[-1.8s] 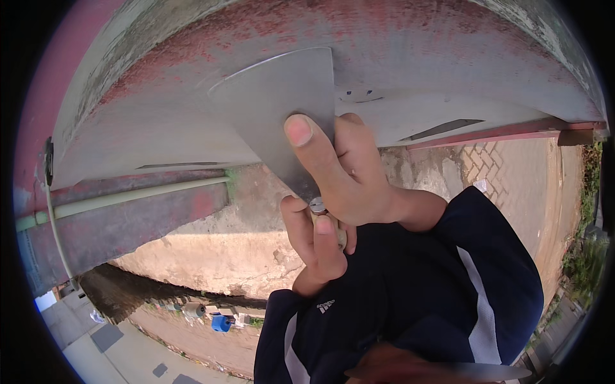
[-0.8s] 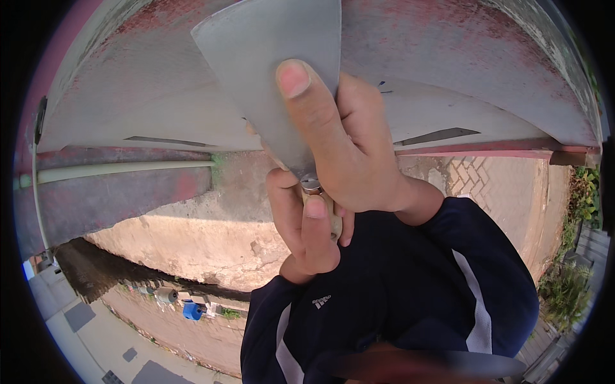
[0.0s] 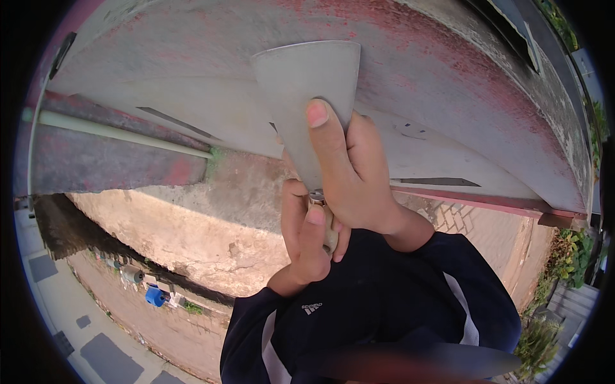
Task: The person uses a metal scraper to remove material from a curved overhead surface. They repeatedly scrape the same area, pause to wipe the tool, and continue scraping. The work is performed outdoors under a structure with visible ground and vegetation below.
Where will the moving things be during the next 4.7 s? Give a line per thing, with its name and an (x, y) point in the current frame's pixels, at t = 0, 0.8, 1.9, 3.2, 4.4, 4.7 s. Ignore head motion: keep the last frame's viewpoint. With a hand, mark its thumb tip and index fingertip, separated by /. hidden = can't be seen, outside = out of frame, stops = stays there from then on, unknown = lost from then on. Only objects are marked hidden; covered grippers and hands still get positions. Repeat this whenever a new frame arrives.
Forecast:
metal scraper with wooden handle: (309, 130) (274, 116) (279, 112) (291, 128) (327, 116) (325, 117)
left hand: (305, 210)/(318, 190) (279, 206)/(295, 184) (279, 198)/(294, 180) (292, 210)/(307, 190) (320, 205)/(336, 181) (316, 214)/(329, 190)
right hand: (308, 98)/(297, 141) (274, 82)/(259, 130) (286, 97)/(268, 139) (288, 96)/(280, 144) (342, 107)/(314, 146) (338, 104)/(313, 147)

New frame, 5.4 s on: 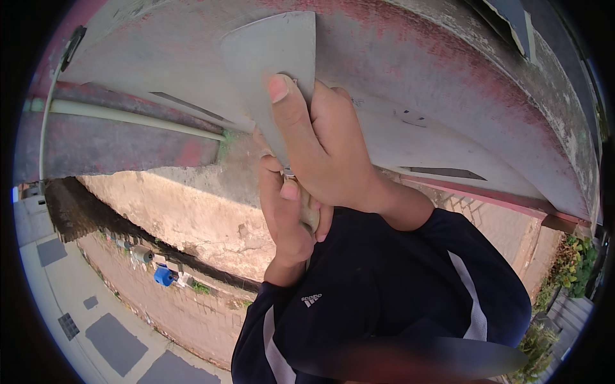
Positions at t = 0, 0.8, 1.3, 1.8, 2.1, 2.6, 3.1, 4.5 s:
metal scraper with wooden handle: (279, 104) (273, 107) (276, 84) (392, 161) (390, 161) (421, 147) (412, 139) (404, 137)
left hand: (277, 179)/(296, 166) (277, 179)/(293, 170) (277, 162)/(296, 137) (344, 190)/(337, 163) (387, 166)/(378, 130) (414, 143)/(404, 96) (395, 128)/(384, 88) (430, 138)/(386, 62)
right hand: (278, 89)/(279, 126) (269, 92)/(271, 128) (280, 91)/(276, 117) (397, 172)/(392, 186) (409, 173)/(384, 190) (439, 153)/(406, 121) (434, 148)/(398, 117) (418, 140)/(380, 99)

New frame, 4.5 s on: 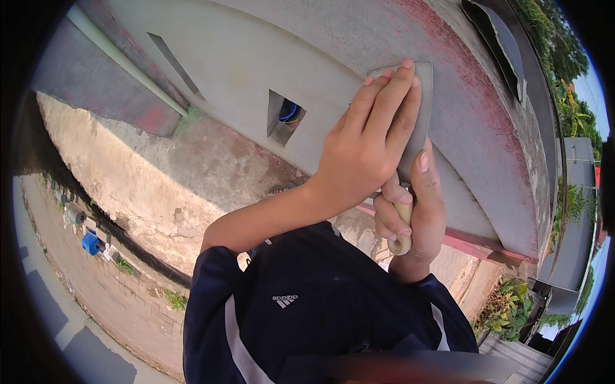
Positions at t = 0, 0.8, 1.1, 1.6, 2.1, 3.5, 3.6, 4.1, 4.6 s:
metal scraper with wooden handle: (411, 134) (344, 159) (338, 163) (304, 185) hidden (271, 145) (259, 125) (261, 81) (241, 64)
left hand: (431, 142)/(419, 72) (224, 203)/(218, 192) (179, 218)/(179, 212) (244, 206)/(244, 202) (250, 207)/(249, 206) (231, 135)/(235, 139) (247, 132)/(253, 137) (262, 103)/(281, 117) (219, 92)/(236, 112)
right hand: (426, 137)/(395, 101) (324, 202)/(308, 158) (323, 204)/(305, 162) (304, 199)/(303, 184) (347, 252)/(347, 254) (270, 156)/(269, 165) (258, 138)/(262, 147) (237, 76)/(246, 86) (229, 59)/(227, 73)

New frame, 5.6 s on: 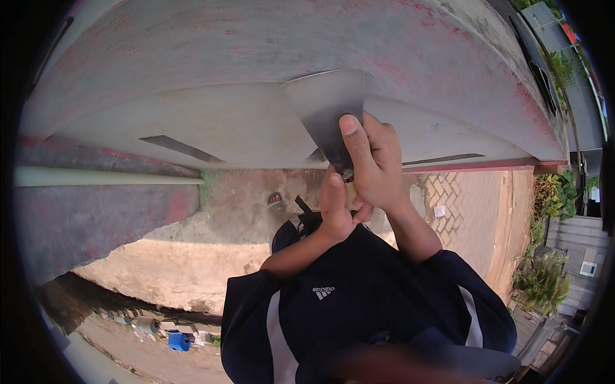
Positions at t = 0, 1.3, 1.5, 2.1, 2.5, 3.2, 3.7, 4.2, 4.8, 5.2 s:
metal scraper with wooden handle: (334, 132) (334, 142) (339, 150) (372, 189) (367, 171) (370, 164) (376, 144) (377, 138) (376, 135) (372, 140)
left hand: (327, 176)/(361, 161) (321, 191)/(357, 188) (326, 193)/(360, 189) (355, 223)/(370, 213) (353, 215)/(346, 198) (358, 213)/(339, 172) (367, 199)/(345, 151) (367, 197)/(347, 149) (361, 193)/(340, 143) (362, 195)/(341, 141)
right hand: (345, 121)/(337, 140) (347, 134)/(339, 154) (355, 130)/(344, 144) (390, 163)/(386, 144) (414, 170)/(414, 134) (408, 137)/(387, 129) (389, 105)/(357, 118) (389, 103)/(362, 115) (388, 99)/(361, 114) (384, 98)/(358, 116)

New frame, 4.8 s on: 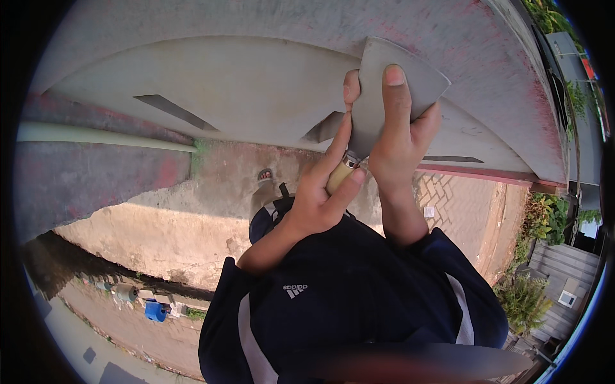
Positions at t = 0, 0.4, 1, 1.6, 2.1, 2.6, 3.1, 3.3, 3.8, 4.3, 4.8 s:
metal scraper with wooden handle: (377, 110) (372, 115) (374, 115) (368, 114) (362, 108) (364, 109) (382, 155) (357, 181) (340, 174) (317, 164) (314, 173)
small dark piece of sandpaper: hidden hidden hidden hidden hidden hidden hidden hidden hidden (200, 127) (268, 170)
left hand: (352, 173)/(337, 118) (352, 175)/(337, 114) (354, 180)/(336, 123) (352, 177)/(339, 116) (341, 181)/(330, 117) (342, 165)/(329, 98) (336, 170)/(339, 133) (153, 105)/(148, 82) unknown
right hand: (394, 70)/(362, 83) (390, 68)/(359, 85) (391, 70)/(368, 86) (396, 66)/(356, 85) (393, 59)/(343, 71) (395, 48)/(347, 81) (375, 149)/(359, 144) (355, 185)/(358, 188) (352, 196)/(355, 200) (318, 173)/(318, 153) (301, 195)/(302, 148)

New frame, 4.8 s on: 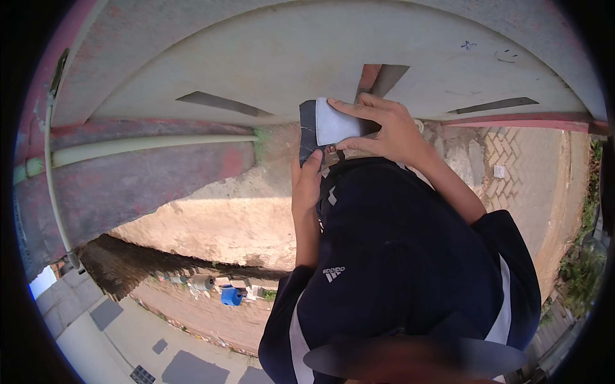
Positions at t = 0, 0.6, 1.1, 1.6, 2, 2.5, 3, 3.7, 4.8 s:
metal scraper with wooden handle: (352, 123) (365, 117) (370, 106) (362, 116) (384, 95) (368, 122) (375, 126) (377, 142) (380, 138)
small dark piece of sandpaper: (308, 130) (323, 128) (328, 124) (342, 151) (346, 119) (319, 134) (320, 141) (333, 156) (343, 152)
left hand: (319, 150)/(315, 127) (331, 158)/(331, 121) (329, 151)/(338, 120) (337, 152)/(347, 128) (344, 133)/(350, 113) (311, 132)/(307, 100) (307, 134)/(315, 116) (337, 152)/(336, 145) (345, 151)/(343, 144)
right hand: (344, 147)/(335, 101) (354, 153)/(346, 103) (362, 142)/(353, 95) (357, 152)/(341, 106) (376, 116)/(375, 75) (345, 131)/(343, 135) (364, 151)/(353, 95) (369, 183)/(348, 108) (374, 178)/(352, 108)

